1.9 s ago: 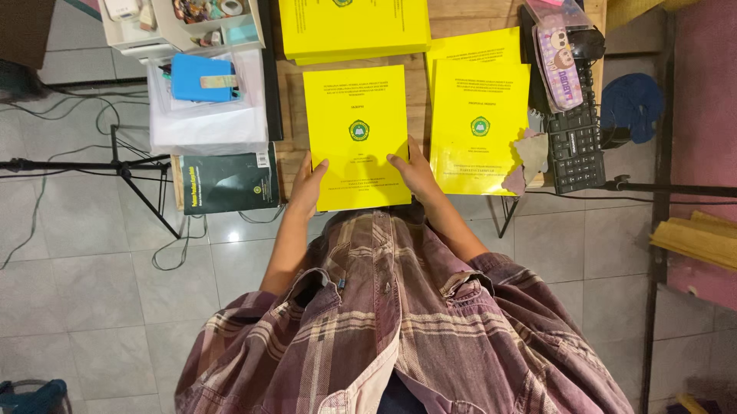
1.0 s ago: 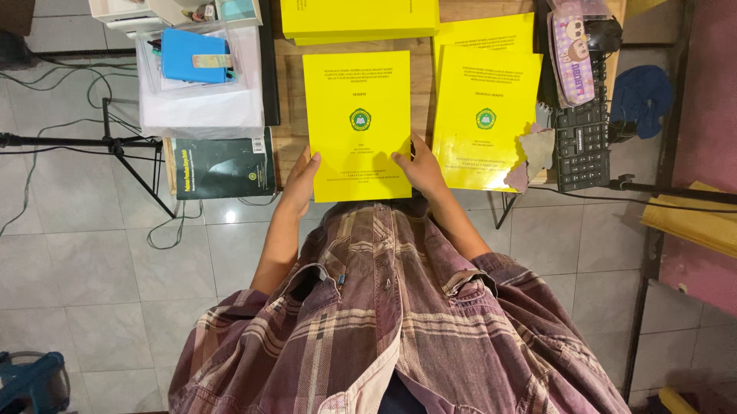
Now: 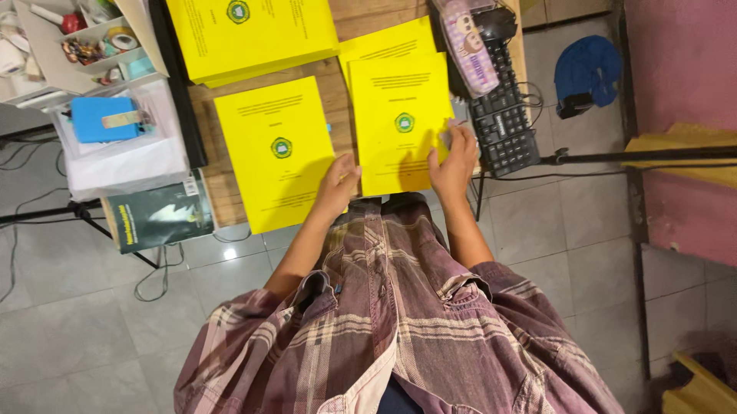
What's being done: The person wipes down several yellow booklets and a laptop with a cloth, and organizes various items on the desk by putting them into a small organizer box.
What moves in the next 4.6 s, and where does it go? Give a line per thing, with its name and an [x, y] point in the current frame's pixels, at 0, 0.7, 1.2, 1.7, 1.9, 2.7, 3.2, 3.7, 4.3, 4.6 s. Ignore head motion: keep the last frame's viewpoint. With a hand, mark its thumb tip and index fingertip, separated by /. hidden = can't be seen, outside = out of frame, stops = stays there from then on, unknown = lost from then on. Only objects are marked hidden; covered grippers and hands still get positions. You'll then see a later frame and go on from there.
yellow booklet: [403, 124] [417, 128] [409, 124] [391, 122] [385, 124] [389, 123] [391, 121] [392, 121] [402, 109] [399, 107]
grey-purple cleaning cloth: [451, 133] [460, 139] [464, 122] [365, 147] [360, 84] [388, 62] [387, 145] [373, 142] [402, 144] [458, 138]
left hand: [358, 171]/[350, 157] [378, 157]/[373, 161] [370, 160]/[356, 160] [355, 168]/[351, 168] [353, 171]/[351, 171] [355, 171]/[353, 172] [358, 169]/[354, 170] [354, 157]/[362, 157] [377, 140]/[383, 144] [353, 127]/[338, 128]
right hand: [434, 152]/[453, 127] [465, 141]/[466, 139] [471, 129]/[467, 123] [381, 180]/[367, 148] [361, 129]/[361, 88] [373, 109]/[389, 66] [394, 184]/[390, 149] [379, 185]/[378, 147] [414, 182]/[406, 148] [442, 148]/[442, 135]

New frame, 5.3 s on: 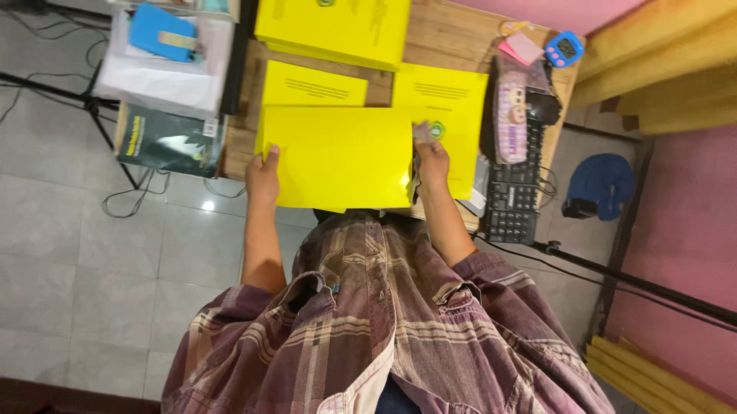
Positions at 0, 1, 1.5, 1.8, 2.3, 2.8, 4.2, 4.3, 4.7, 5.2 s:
yellow booklet: [339, 156] [333, 172] [334, 171] [332, 175] [341, 177] [327, 140] [311, 155] [309, 154] [298, 145] [298, 145]
grey-purple cleaning cloth: [421, 140] [381, 119] [306, 175] [387, 128] [428, 177] hidden [427, 176] [427, 176] [419, 158] [411, 184]
left hand: [275, 148]/[281, 153] [278, 170]/[281, 181] [277, 167]/[280, 177] [280, 170]/[281, 178] [286, 172]/[292, 162] [274, 112]/[268, 92] [268, 145]/[273, 130] [264, 143]/[272, 129] [247, 145]/[245, 135] [384, 184]/[385, 183]
right hand: [420, 140]/[418, 139] [345, 140]/[375, 110] [289, 215]/[290, 175] [357, 152]/[380, 121] [408, 171]/[427, 152] [394, 182]/[398, 170] [347, 175]/[371, 150] [345, 176]/[370, 149] [403, 184]/[424, 167] [409, 189]/[419, 192]

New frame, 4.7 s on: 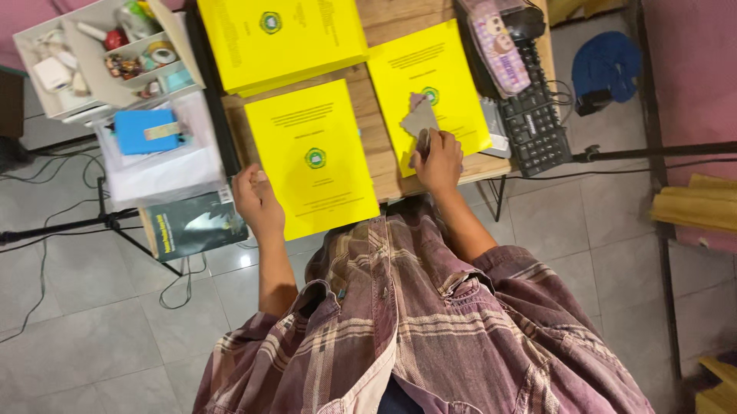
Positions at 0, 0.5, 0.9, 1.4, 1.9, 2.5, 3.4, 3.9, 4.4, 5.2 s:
yellow booklet: [428, 98] [428, 98] [428, 98] [423, 103] [415, 110] [419, 116] [419, 114] [410, 120] [413, 119] [416, 115]
grey-purple cleaning cloth: [420, 124] [422, 153] [425, 179] [463, 127] [458, 139] [426, 125] [397, 87] [404, 161] [375, 94] [400, 82]
left hand: [262, 175]/[257, 167] [397, 161]/[398, 161] [410, 161]/[411, 159] [390, 163]/[365, 166] [396, 165]/[373, 143] [390, 186]/[374, 175] [398, 195]/[381, 187] [372, 195]/[362, 187] [362, 199]/[357, 188] [381, 189]/[377, 191]
right hand: [415, 154]/[429, 130] [422, 158]/[433, 156] [430, 172]/[434, 173] [475, 121]/[477, 127] [474, 128]/[477, 135] [428, 168]/[423, 162] [387, 108]/[377, 77] [403, 188]/[389, 160] [361, 120]/[350, 88] [384, 104]/[380, 69]

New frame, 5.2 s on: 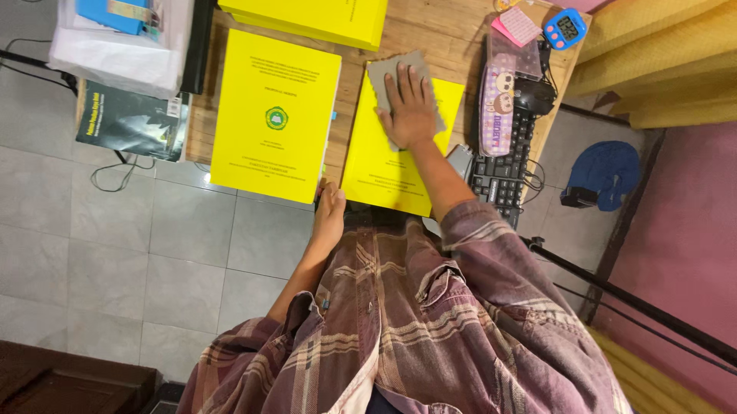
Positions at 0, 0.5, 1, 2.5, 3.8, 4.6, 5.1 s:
yellow booklet: [402, 139] [392, 145] [385, 142] [384, 142] [391, 138] [389, 145] [382, 144]
grey-purple cleaning cloth: [404, 97] [409, 172] [401, 170] [429, 148] [355, 144] [394, 181] [435, 125]
left hand: [342, 193]/[340, 192] [354, 189]/[340, 185] [359, 184]/[361, 184] [391, 204]/[383, 187] [342, 225]/[332, 213] [367, 214]/[362, 184] [387, 217]/[375, 183]
right hand: [379, 111]/[389, 75] [387, 195]/[397, 166] [388, 190]/[389, 166] [430, 167]/[430, 151] [341, 189]/[339, 146] [387, 216]/[387, 184] [420, 145]/[434, 119]

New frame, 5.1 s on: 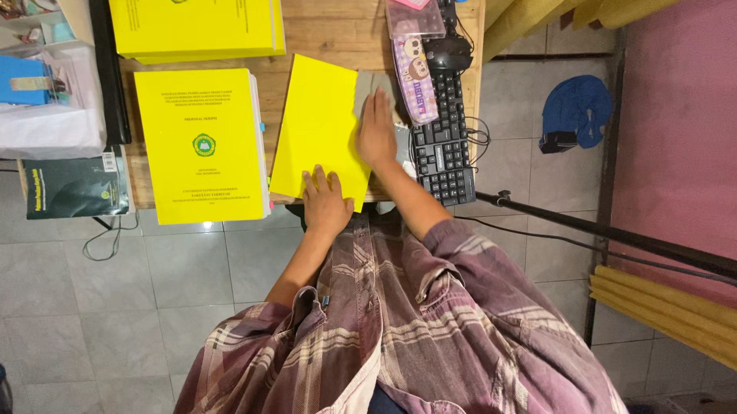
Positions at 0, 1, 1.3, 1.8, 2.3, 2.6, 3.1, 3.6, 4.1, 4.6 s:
yellow booklet: [329, 132] [319, 130] [326, 96] [283, 124] [239, 143] [239, 147] [231, 144] [228, 147] [215, 154] [215, 154]
yellow booklet: [193, 22] [193, 22] [193, 22] [193, 22] [193, 22] [193, 22] [193, 22] [193, 22] [193, 22] [190, 6]
grey-purple cleaning cloth: [374, 101] [393, 150] [386, 152] [389, 161] stops
left hand: [351, 202]/[331, 172] [345, 179]/[336, 168] [322, 163]/[310, 152] [238, 181]/[244, 170] [212, 184]/[200, 186] [207, 176]/[180, 161] [202, 154]/[191, 133] [212, 159]/[180, 133] [242, 175]/[219, 142] [244, 174]/[221, 140]
right hand: [366, 124]/[372, 96] [404, 170]/[398, 151] [378, 167]/[386, 142] [333, 136]/[329, 128] [285, 145]/[297, 136] [305, 160]/[321, 141] [281, 157]/[297, 127] [294, 147]/[303, 127] [286, 70]/[282, 25] [303, 70]/[298, 39]

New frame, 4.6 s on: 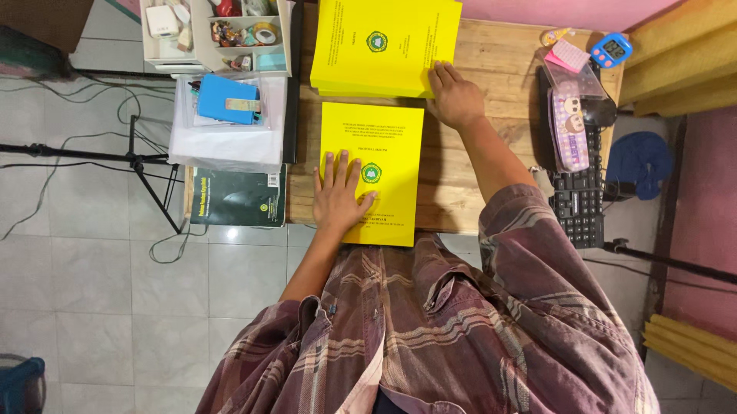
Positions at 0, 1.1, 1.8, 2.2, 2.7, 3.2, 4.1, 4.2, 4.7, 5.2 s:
yellow booklet: [386, 44] [484, 159] [477, 169] [473, 171] [487, 182] [501, 173] [492, 172] [494, 175] [503, 190] [486, 190]
grey-purple cleaning cloth: [542, 182] [542, 182] [533, 221] [531, 226] [543, 214] [481, 205] [456, 127] [459, 128] [454, 227] [470, 215]
left hand: [373, 194]/[356, 159] [368, 186]/[351, 153] [434, 216]/[417, 192] [429, 200]/[399, 180] [435, 201]/[415, 184] [435, 220]/[429, 205] [438, 229]/[426, 215] [434, 232]/[418, 220] [430, 246]/[404, 222] [429, 228]/[408, 207]
right hand: [431, 99]/[434, 71] [444, 209]/[459, 209] [493, 232]/[515, 231] [504, 233]/[509, 228] [527, 224]/[525, 223] [463, 217]/[461, 190] [429, 142]/[429, 124] [429, 148]/[426, 124] [430, 240]/[420, 215] [451, 236]/[453, 202]

